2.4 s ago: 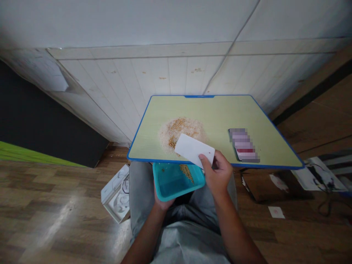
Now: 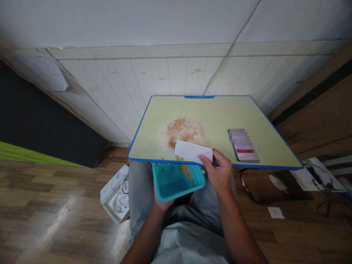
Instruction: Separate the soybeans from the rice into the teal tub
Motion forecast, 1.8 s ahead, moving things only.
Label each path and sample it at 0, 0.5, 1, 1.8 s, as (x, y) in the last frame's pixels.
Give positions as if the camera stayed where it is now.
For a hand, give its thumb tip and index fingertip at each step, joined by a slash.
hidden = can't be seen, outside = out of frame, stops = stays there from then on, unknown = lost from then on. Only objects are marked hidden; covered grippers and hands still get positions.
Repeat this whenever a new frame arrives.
white rectangular card: (193, 153) (193, 154) (192, 154) (150, 154)
teal plastic tub: (178, 180) (179, 180) (178, 180) (157, 175)
left hand: (162, 170)/(175, 162) (161, 169)/(173, 162) (162, 168)/(175, 163) (146, 171)/(156, 164)
right hand: (200, 155)/(201, 159) (199, 156)/(202, 162) (200, 157)/(202, 163) (159, 157)/(158, 161)

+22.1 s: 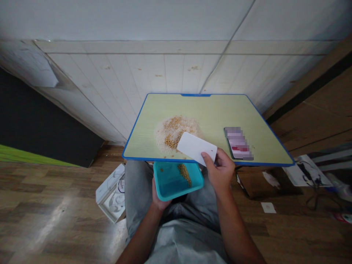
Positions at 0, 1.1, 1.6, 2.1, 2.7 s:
white rectangular card: (197, 149) (182, 151) (176, 151) (169, 155) (179, 155)
right hand: (202, 153)/(204, 157) (190, 154)/(192, 162) (183, 153)/(185, 162) (177, 156)/(179, 161) (186, 155)/(189, 163)

